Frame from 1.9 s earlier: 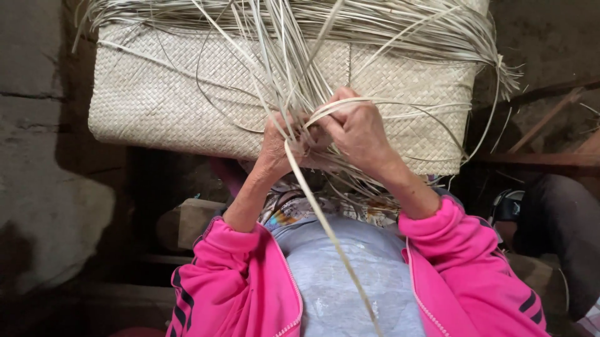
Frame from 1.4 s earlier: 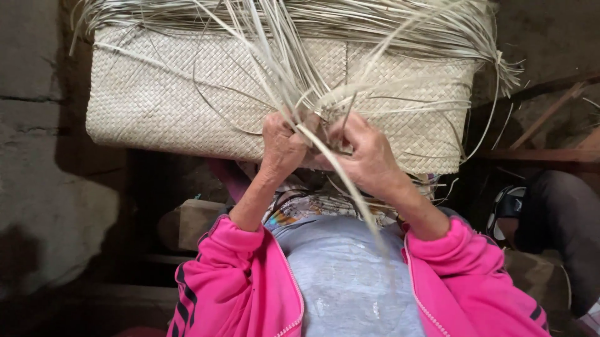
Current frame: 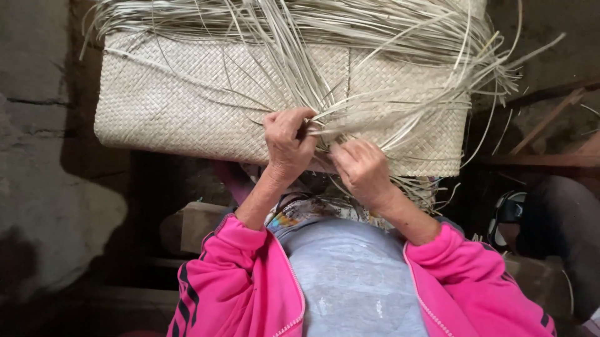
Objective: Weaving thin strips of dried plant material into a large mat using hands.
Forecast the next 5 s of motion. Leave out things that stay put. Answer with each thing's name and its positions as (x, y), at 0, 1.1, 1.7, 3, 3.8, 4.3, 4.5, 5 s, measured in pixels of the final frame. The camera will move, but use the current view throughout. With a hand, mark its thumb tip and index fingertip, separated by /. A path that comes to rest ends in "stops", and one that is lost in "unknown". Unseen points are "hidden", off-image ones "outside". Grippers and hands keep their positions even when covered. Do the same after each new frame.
partly woven bunch of dried strips: (321, 134) (321, 133) (314, 131) (325, 128) (313, 124) (310, 119) (304, 119) (310, 111)
left hand: (316, 126)/(316, 117) (283, 128)/(275, 152) (313, 129)/(305, 135) (326, 124)/(313, 129) outside (308, 127)/(284, 136) (305, 119)/(281, 142) (304, 124)/(288, 131)
right hand: (330, 156)/(331, 148) (317, 155)/(331, 158) (304, 132)/(314, 99) (330, 175)/(343, 116) (346, 162)/(335, 115) (332, 160)/(328, 113) (408, 161)/(413, 158) (348, 54)/(349, 50)

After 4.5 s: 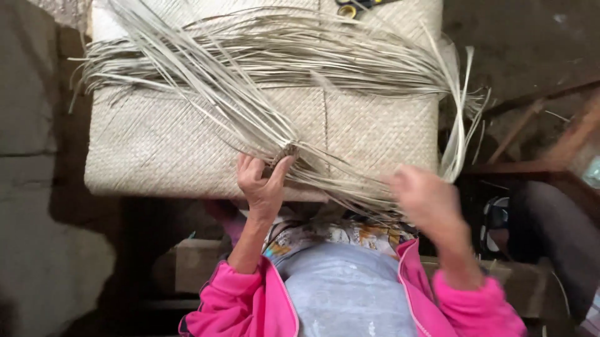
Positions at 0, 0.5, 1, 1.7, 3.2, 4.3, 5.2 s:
partly woven bunch of dried strips: (289, 152) (292, 144) (300, 140) stops
tied bundle of dried strips: (295, 58) (295, 58) (295, 58) (295, 58) (294, 70) (302, 68) (302, 68)
single dried plant strip: hidden (326, 81) (338, 83) (245, 158) (283, 144) (312, 162) (331, 187)
left hand: (289, 153)/(268, 176) (289, 158)/(274, 165) (272, 164)/(263, 165) (69, 221)/(40, 196) (157, 181)/(158, 184) (300, 154)/(305, 159) (326, 190)/(333, 186)
right hand: (390, 182)/(395, 178) (324, 89)/(325, 86) (333, 87)/(337, 89) (386, 128)/(382, 128) (371, 121)/(366, 122) (325, 164)/(316, 154) (331, 189)/(332, 199)

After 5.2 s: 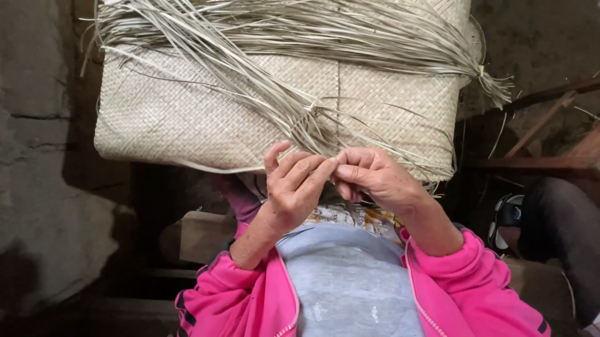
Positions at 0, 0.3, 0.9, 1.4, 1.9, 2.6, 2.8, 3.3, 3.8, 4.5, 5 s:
single dried plant strip: (335, 164) (320, 159) (344, 123) (325, 151) (288, 144) (340, 150) (325, 144) (280, 131) (333, 159) (338, 138) (347, 116)
left hand: (329, 166)/(337, 162) (303, 149)/(304, 146) (270, 144)/(276, 142) (321, 149)/(318, 142) (203, 129)/(194, 142) (338, 146)/(334, 151) (296, 132)/(291, 145) (119, 109)/(129, 127) (331, 156)/(331, 159) (270, 141)/(273, 147) (276, 140)/(273, 145)
right hand: (335, 167)/(336, 177) (335, 171)/(337, 182) (540, 139)/(454, 120) (328, 156)/(322, 155) (365, 151)/(359, 148) (341, 157)/(335, 155) (354, 146)/(349, 145) (404, 147)/(393, 150) (334, 159)/(334, 161) (416, 118)/(399, 119) (433, 71)/(424, 87)

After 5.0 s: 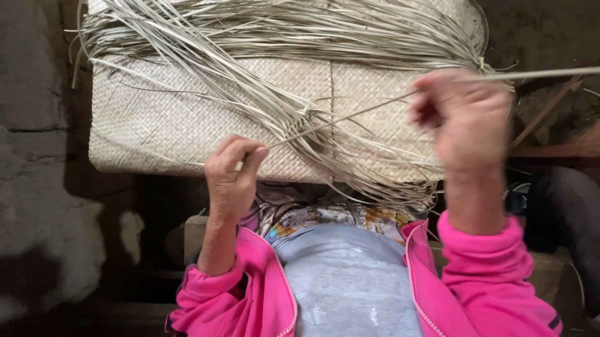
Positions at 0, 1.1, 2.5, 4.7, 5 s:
partly woven bunch of dried strips: (302, 117) (301, 124) (307, 124) (287, 124) (284, 137)
single dried plant strip: (337, 120) (290, 141) (304, 127) hidden hidden
left hand: (267, 147)/(264, 152) (281, 137)/(277, 143) (288, 137)/(283, 142) (271, 132)/(272, 134) (267, 141)/(266, 150)
right hand: (426, 69)/(417, 86) (332, 153)/(317, 137) (325, 109)/(325, 104) (559, 108)/(578, 99) (509, 120)/(524, 117)

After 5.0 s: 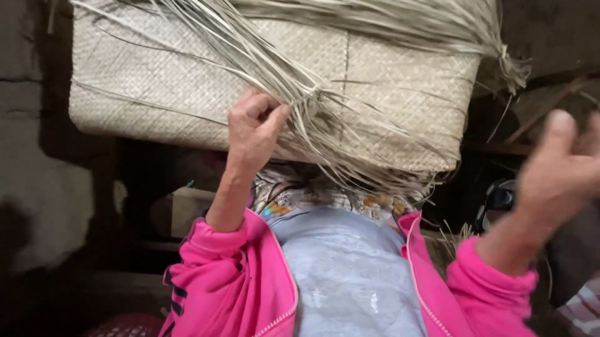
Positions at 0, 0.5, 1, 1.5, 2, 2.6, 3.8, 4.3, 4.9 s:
left hand: (285, 106)/(283, 116) (296, 106)/(291, 116) (297, 104)/(290, 115) (296, 104)/(289, 113) (298, 108)/(296, 108) (300, 101)/(292, 100) (309, 106)/(308, 104) (307, 104)/(309, 105) (313, 108)/(308, 102)
right hand: (549, 115)/(565, 114) (295, 163)/(304, 115) (331, 145)/(338, 140) (303, 116)/(292, 103) (296, 110)/(287, 92) (297, 99)/(293, 99) (298, 103)/(300, 93) (313, 129)/(312, 118) (305, 102)/(306, 93)

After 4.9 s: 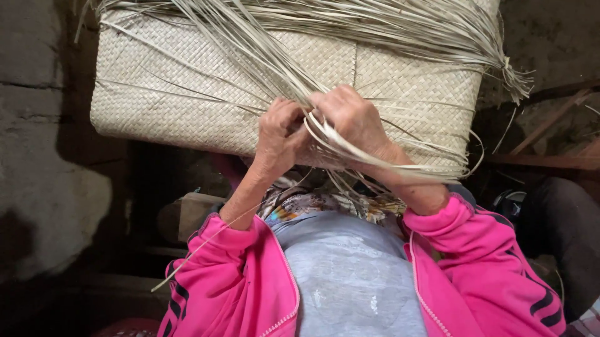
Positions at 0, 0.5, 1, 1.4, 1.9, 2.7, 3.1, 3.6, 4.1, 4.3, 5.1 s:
partly woven bunch of dried strips: (307, 112) (310, 112) (308, 114) (309, 116) (317, 118) (322, 115) (322, 121) (323, 120) (328, 123) stops
left hand: (315, 120)/(311, 116) (313, 116)/(311, 120) (317, 121)/(313, 116) (321, 121)/(320, 119) (320, 118)/(319, 117) (330, 127)/(324, 123) (329, 122)/(326, 121) (322, 118)/(322, 120) (319, 123)/(328, 123) (323, 121)/(336, 118) (328, 119)/(327, 124)
right hand: (307, 115)/(308, 107) (312, 135)/(314, 119) (311, 130)/(316, 114) (319, 114)/(316, 104) (321, 141)/(324, 126) (326, 117)/(332, 121) (323, 155)/(329, 134) (330, 118)/(330, 113) (344, 109)/(350, 109) (347, 115)/(353, 114) (327, 160)/(325, 151)

